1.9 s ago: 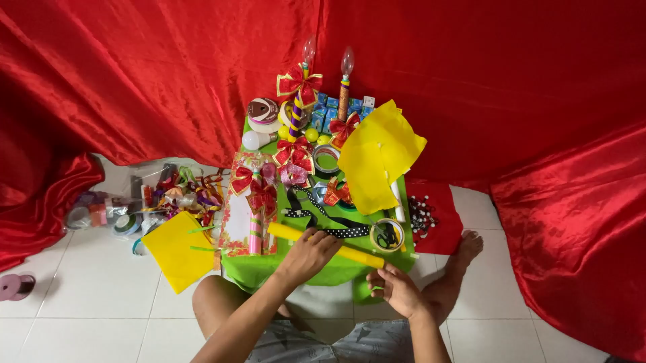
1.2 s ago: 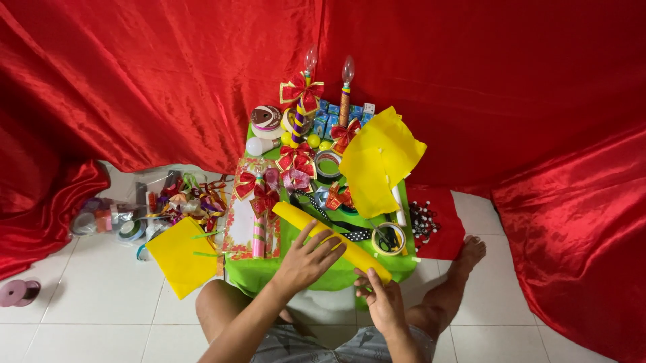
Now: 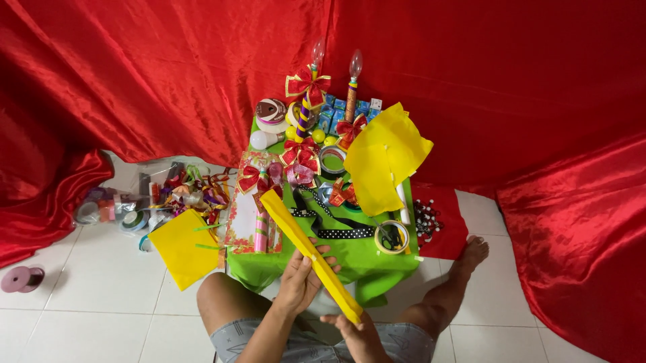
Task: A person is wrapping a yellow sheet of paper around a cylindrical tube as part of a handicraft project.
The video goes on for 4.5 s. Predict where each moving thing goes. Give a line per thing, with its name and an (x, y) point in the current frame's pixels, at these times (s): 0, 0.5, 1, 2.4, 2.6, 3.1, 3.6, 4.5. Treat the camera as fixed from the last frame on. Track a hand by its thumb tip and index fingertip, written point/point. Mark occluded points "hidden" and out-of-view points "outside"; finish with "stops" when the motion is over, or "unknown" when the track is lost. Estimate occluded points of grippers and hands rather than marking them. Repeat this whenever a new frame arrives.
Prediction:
left hand: (310, 258)/(317, 242) (317, 262)/(324, 240) (312, 250)/(317, 240) (336, 267)/(337, 254) (339, 269)/(340, 256) (307, 252)/(314, 234) (306, 247)/(309, 243) (311, 250)/(313, 252)
right hand: (340, 318)/(333, 293) (357, 295)/(353, 275) (343, 308)/(357, 281) (348, 298)/(353, 276) (348, 298)/(362, 279) (356, 293)/(353, 277) (353, 295)/(360, 277) (342, 295)/(352, 278)

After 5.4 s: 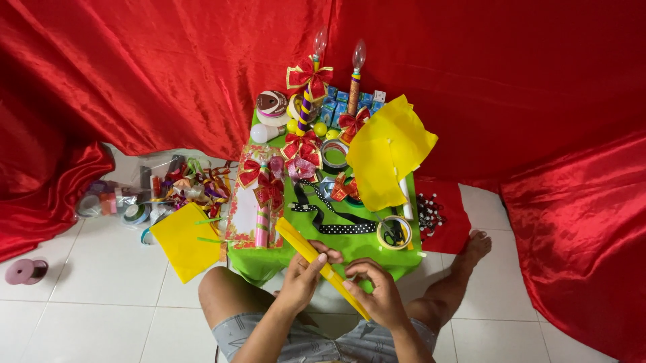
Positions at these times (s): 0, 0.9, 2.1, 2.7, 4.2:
yellow paper-wrapped tube: (322, 266) (319, 262) (332, 280) stops
left hand: (325, 256)/(328, 250) (323, 254)/(328, 248) (332, 263)/(340, 261) (338, 259)/(342, 258) (342, 279)/(343, 266)
right hand: (345, 282)/(346, 276) (329, 292)/(335, 269) (338, 297)/(334, 305) (336, 298)/(332, 303) (326, 291)/(318, 280)

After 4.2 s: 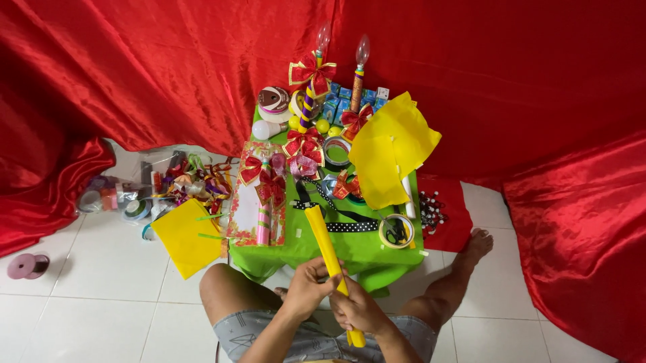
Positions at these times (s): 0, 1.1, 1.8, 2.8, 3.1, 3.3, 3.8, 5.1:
yellow paper-wrapped tube: (335, 273) (339, 269) (312, 235) (314, 237) (314, 237) (315, 236) (314, 237) (350, 223)
left hand: (344, 278)/(345, 264) (343, 269)/(345, 261) (311, 238)/(310, 227) (309, 237)/(308, 228) (310, 237)/(307, 229) (310, 237)/(307, 229) (303, 232)/(310, 227) (357, 239)/(350, 204)
right hand: (328, 289)/(320, 278) (339, 282)/(329, 267) (364, 237)/(364, 231) (360, 243)/(363, 240) (360, 244)/(362, 241) (361, 244)/(362, 239) (362, 243)/(363, 240) (356, 242)/(360, 225)

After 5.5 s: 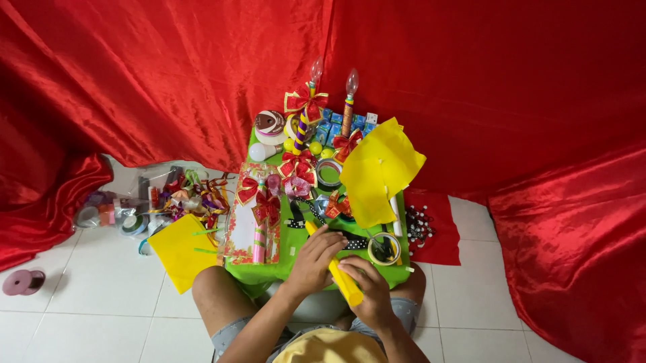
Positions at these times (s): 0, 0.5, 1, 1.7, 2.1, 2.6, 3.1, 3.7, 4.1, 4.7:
yellow paper-wrapped tube: (334, 263) (320, 249) (322, 249) (317, 250) (322, 247) stops
left hand: (346, 268)/(347, 244) (318, 247)/(329, 234) (333, 247)/(333, 234) (338, 255)/(332, 236) (344, 255)/(338, 238) (345, 261)/(342, 244) (344, 256)/(342, 241) (340, 252)/(337, 234) stops
right hand: (338, 280)/(340, 265) (346, 286)/(359, 276) (341, 278)/(360, 255) (352, 276)/(360, 260) (378, 270)/(382, 261) (376, 276)/(373, 279) (370, 273)/(370, 278) (383, 267)/(391, 248) (358, 272)/(372, 249) (356, 270)/(365, 247)

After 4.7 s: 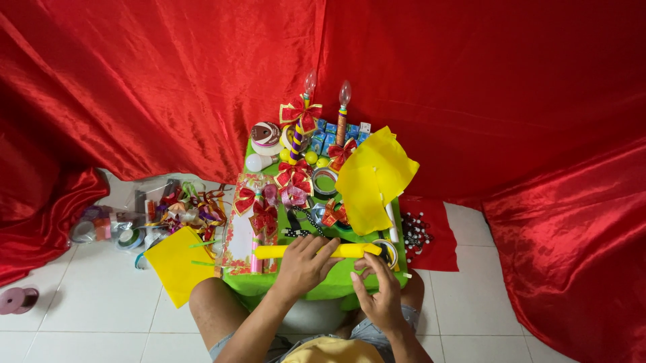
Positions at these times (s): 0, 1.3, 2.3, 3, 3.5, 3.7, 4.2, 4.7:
yellow paper-wrapped tube: (318, 251) (314, 255) (316, 259) (316, 260) (321, 269) (319, 271) (315, 266) (319, 278)
left hand: (342, 257)/(338, 240) (344, 263)/(339, 245) (344, 270)/(340, 252) (345, 272)/(342, 254) (344, 283)/(347, 264) (341, 284)/(348, 269) (342, 282)/(347, 264) (342, 297)/(351, 285)
right hand: (354, 276)/(362, 252) (351, 278)/(358, 259) (366, 279)/(369, 266) (357, 279)/(356, 266) (359, 287)/(366, 277) (358, 289)/(363, 281) (356, 285)/(364, 282) (357, 298)/(367, 295)

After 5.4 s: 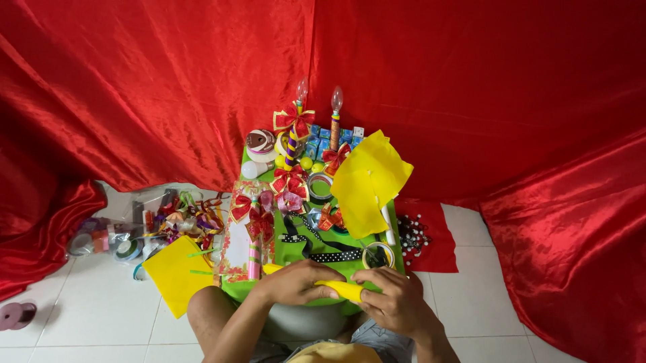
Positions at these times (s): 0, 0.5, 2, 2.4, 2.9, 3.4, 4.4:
yellow paper-wrapped tube: (315, 282) (318, 275) (317, 262) (317, 258) (321, 254) (320, 252) (346, 233)
left hand: (338, 298)/(348, 289) (340, 289)/(349, 276) (350, 280)/(348, 263) (346, 269)/(349, 261) (348, 267)/(358, 262) (346, 264)/(357, 259) (327, 257)/(315, 223)
right hand: (356, 298)/(361, 296) (367, 303)/(371, 285) (412, 295)/(386, 306) (426, 268)/(400, 299) (438, 257)/(414, 263) (434, 257)/(415, 277) (356, 278)/(349, 262)

